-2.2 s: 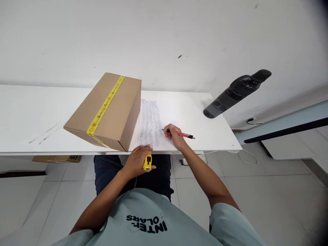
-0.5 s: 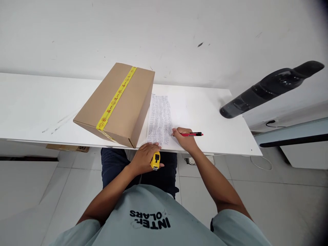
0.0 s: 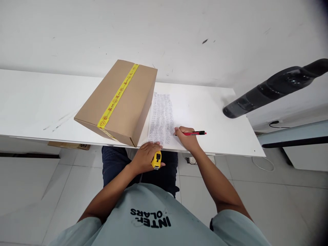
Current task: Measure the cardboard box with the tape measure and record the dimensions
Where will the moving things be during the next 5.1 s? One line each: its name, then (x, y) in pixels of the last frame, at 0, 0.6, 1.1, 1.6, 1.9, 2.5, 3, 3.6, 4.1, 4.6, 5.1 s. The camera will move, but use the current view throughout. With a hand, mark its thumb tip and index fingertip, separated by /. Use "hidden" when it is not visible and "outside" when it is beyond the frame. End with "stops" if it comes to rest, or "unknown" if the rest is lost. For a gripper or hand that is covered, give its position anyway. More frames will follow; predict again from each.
cardboard box with yellow tape: (119, 102) (119, 102) (119, 102) (119, 102) (119, 102) (119, 102) (119, 102) (119, 102) (119, 102) (111, 120) (106, 121)
yellow tape measure: (157, 160) (157, 159) (154, 161) (138, 179) (136, 181) (167, 140) (151, 133) (152, 137) (176, 150) (184, 144) (144, 185)
red and black pen: (191, 133) (191, 133) (182, 133) (167, 126) stops
left hand: (164, 166)/(162, 150) (164, 166)/(163, 149) (166, 175)/(160, 151) (155, 200)/(146, 156) (132, 202)/(126, 178) (44, 113)/(39, 108) (77, 131)/(72, 117) (68, 138)/(64, 138) (149, 158)/(141, 138) (63, 144)/(69, 133) (123, 205)/(124, 198)
right hand: (174, 128)/(177, 137) (175, 128)/(178, 138) (174, 126)/(173, 126) (150, 168)/(142, 152) (131, 190)/(134, 175) (157, 143)/(173, 126) (139, 137)/(154, 117) (142, 143)/(158, 119) (175, 151)/(179, 138) (184, 142)/(185, 135) (137, 195)/(152, 164)

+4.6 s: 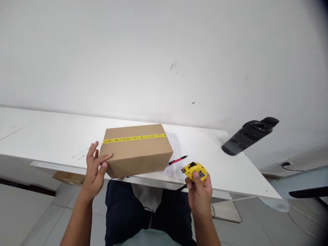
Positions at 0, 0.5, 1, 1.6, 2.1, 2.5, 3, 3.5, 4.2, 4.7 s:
cardboard box with yellow tape: (135, 149) (134, 149) (134, 149) (134, 149) (134, 149) (134, 149) (139, 153) (146, 154) (142, 144) (142, 144)
yellow tape measure: (195, 172) (169, 195) (192, 161) (179, 157) (183, 180) (173, 197) (165, 200) (136, 207) (187, 169) (180, 155)
left hand: (106, 162)/(112, 155) (152, 214)/(154, 205) (79, 147)/(79, 144) (98, 155)/(101, 145) (118, 185)/(114, 186) (151, 201)/(143, 186) (113, 143)/(107, 138) (133, 123)/(130, 125) (99, 176)/(96, 172) (121, 183)/(126, 162)
right hand: (195, 169)/(196, 165) (165, 200)/(173, 180) (184, 166)/(200, 153) (174, 161)/(185, 149) (177, 182)/(181, 162) (171, 195)/(174, 167) (161, 203)/(155, 191) (130, 223)/(131, 193) (181, 176)/(193, 159) (178, 160)/(185, 147)

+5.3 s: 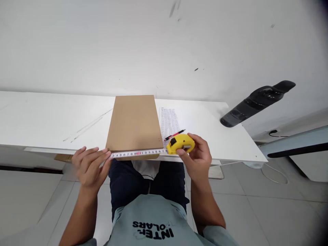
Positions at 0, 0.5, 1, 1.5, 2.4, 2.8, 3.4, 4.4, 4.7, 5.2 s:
yellow tape measure: (181, 144) (170, 178) (174, 170) (175, 167) (175, 167) (175, 167) (176, 167) (177, 175) (174, 189) (161, 177)
red and black pen: (175, 135) (175, 135) (171, 133) (197, 143) (198, 143) (198, 143) (200, 142) (199, 147) (175, 138) (169, 131)
left hand: (111, 158)/(111, 160) (176, 201)/(170, 166) (179, 175)/(177, 159) (177, 169)/(174, 156) (176, 168)/(175, 157) (176, 168)/(175, 157) (177, 168)/(174, 157) (180, 179)/(177, 164) (183, 203)/(176, 172) (156, 192)/(153, 174)
right hand: (177, 150)/(187, 137) (173, 183)/(170, 171) (185, 132)/(179, 128) (182, 136)/(182, 143) (182, 136)/(191, 145) (183, 137)/(191, 145) (184, 137)/(191, 145) (185, 137)/(184, 142) (181, 139)/(178, 134) (165, 181)/(157, 171)

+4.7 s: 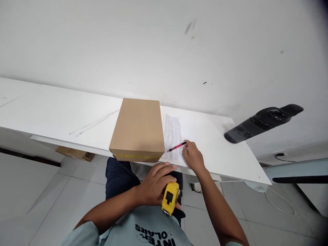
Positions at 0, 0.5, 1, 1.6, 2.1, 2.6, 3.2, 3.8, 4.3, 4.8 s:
cardboard box with yellow tape: (138, 130) (138, 130) (138, 130) (138, 130) (138, 130) (133, 126) (128, 130) stops
yellow tape measure: (171, 197) (161, 182) (188, 144) (177, 138) (175, 169) (187, 158) (180, 155) (166, 161) (171, 144) (172, 144)
red and black pen: (177, 146) (175, 138) stops
left hand: (178, 213)/(175, 180) (153, 195)/(153, 176) (92, 145)/(88, 143) (111, 149)/(115, 143) (162, 189)/(163, 182) (143, 155)/(149, 144) (98, 144)/(98, 134) (95, 149)/(97, 148) (87, 140)/(90, 129) (91, 138)/(94, 129)
right hand: (183, 147)/(182, 142) (164, 186)/(156, 175) (189, 151)/(194, 138) (179, 143)/(183, 130) (181, 174)/(180, 158) (200, 159)/(187, 156) (182, 160)/(183, 148) (163, 167)/(174, 152) (169, 150)/(177, 137) (169, 150)/(176, 136)

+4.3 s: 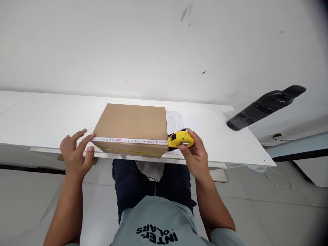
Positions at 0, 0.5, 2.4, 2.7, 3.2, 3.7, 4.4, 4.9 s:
cardboard box with yellow tape: (132, 129) (132, 129) (156, 117) (159, 118) stops
yellow tape measure: (181, 139) (182, 140) (141, 154) (145, 163) (173, 162) (203, 118) (198, 124) (181, 183)
left hand: (93, 146)/(93, 135) (96, 144)/(97, 134) (153, 96)/(147, 87) (148, 91)/(142, 80) (156, 174)/(159, 172) (119, 135)/(119, 131) (136, 147)/(136, 147) (194, 203)/(182, 167)
right hand: (179, 146)/(185, 131) (179, 146)/(184, 131) (138, 164)/(136, 140) (143, 173)/(144, 151) (173, 171)/(171, 149) (204, 121)/(205, 109) (201, 127)/(197, 116) (188, 187)/(178, 175)

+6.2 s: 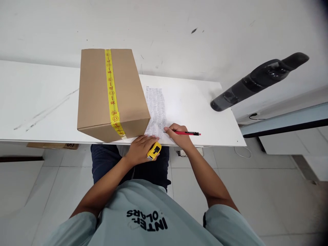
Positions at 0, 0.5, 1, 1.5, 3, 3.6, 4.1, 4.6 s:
yellow tape measure: (154, 151) (155, 151) (155, 150) (155, 151) (145, 162) (126, 170) (147, 155) (159, 101)
red and black pen: (184, 133) (183, 133) (183, 132) (184, 132) (166, 129) (152, 118) stops
left hand: (157, 153)/(158, 139) (157, 153)/(159, 139) (158, 153)/(159, 140) (158, 153)/(159, 139) (153, 171)/(155, 157) (128, 201)/(116, 157) (92, 170)/(97, 170) (60, 136)/(51, 124)
right hand: (164, 128)/(170, 135) (164, 128)/(173, 137) (166, 128)/(174, 136) (166, 128)/(175, 136) (163, 122)/(162, 119) (129, 178)/(125, 158) (149, 160)/(153, 142) (163, 104)/(168, 83)

